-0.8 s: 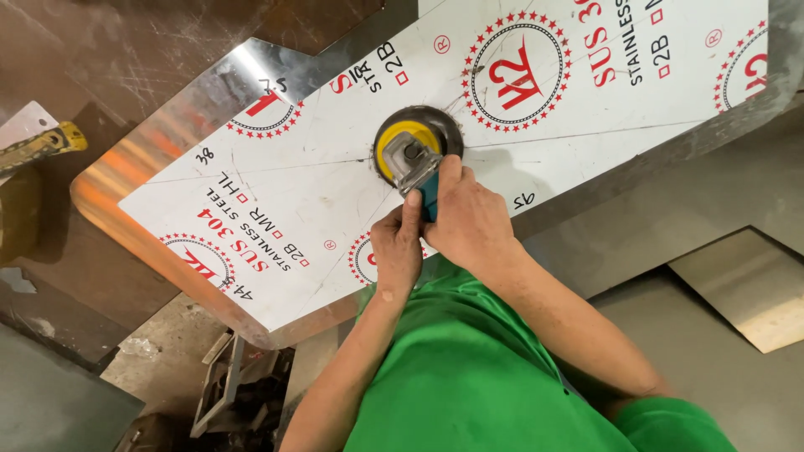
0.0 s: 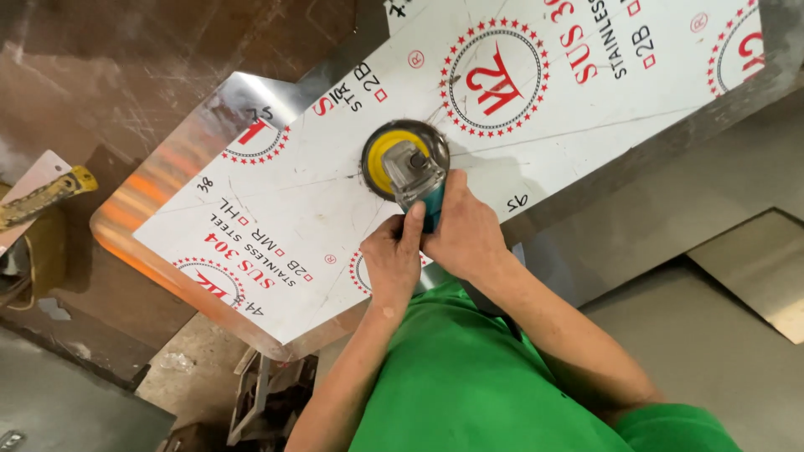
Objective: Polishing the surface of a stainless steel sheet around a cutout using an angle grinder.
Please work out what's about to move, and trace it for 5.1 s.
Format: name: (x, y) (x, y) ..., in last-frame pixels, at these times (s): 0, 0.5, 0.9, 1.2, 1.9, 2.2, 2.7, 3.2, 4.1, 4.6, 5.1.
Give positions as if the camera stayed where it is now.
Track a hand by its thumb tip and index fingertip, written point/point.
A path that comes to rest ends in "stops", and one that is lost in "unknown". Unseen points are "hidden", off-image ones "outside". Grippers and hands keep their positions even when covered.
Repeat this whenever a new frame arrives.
teal angle grinder with yellow disc: (426, 195) (432, 196) (423, 190) (433, 200) (430, 200) (428, 192) (418, 198) (398, 201) (370, 192) (370, 198) (382, 193)
left hand: (419, 203)/(415, 228) (432, 203)/(418, 234) (416, 197)/(413, 231) (430, 207)/(417, 235) (422, 209)/(419, 240) (420, 203)/(416, 232) (411, 217)/(417, 243) (389, 222)/(410, 244) (359, 220)/(414, 218) (369, 223)/(417, 214) (388, 214)/(428, 197)
right hand: (421, 214)/(449, 186) (427, 219)/(459, 193) (419, 215)/(446, 172) (429, 226)/(458, 188) (430, 228)/(453, 193) (430, 222)/(456, 187) (419, 232)/(439, 192) (411, 237)/(422, 189) (402, 216)/(376, 162) (411, 225)/(366, 180) (418, 220)/(370, 183)

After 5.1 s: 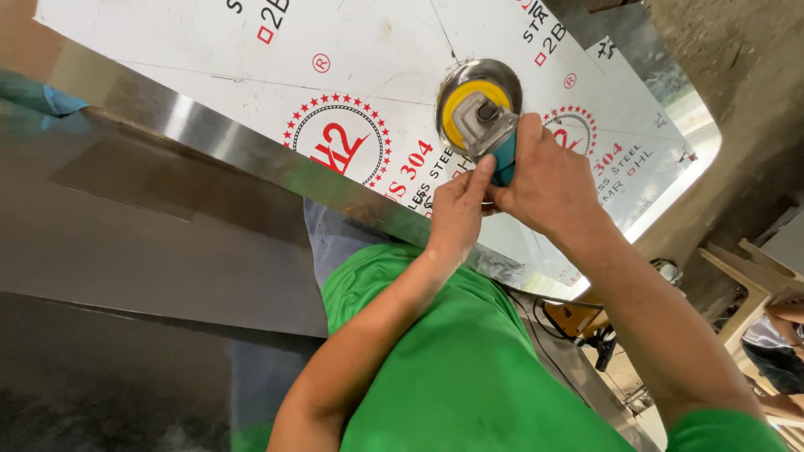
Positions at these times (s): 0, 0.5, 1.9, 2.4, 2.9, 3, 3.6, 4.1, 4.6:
teal angle grinder with yellow disc: (501, 146) (505, 139) (496, 134) (509, 127) (511, 122) (501, 127) (512, 127) (522, 160) (624, 276)
left hand: (484, 159)/(499, 185) (500, 149)/(499, 185) (482, 151)/(499, 177) (498, 136)/(501, 175) (504, 131)/(498, 177) (493, 139)/(496, 180) (502, 137)/(501, 177) (509, 173)/(510, 207) (474, 211)/(454, 209)
right hand: (488, 188)/(530, 137) (488, 174)/(535, 126) (481, 187)/(524, 129) (489, 170)/(537, 118) (497, 160)/(544, 113) (485, 170)/(532, 116) (494, 174)/(539, 122) (509, 199)/(551, 145) (590, 288)/(651, 267)

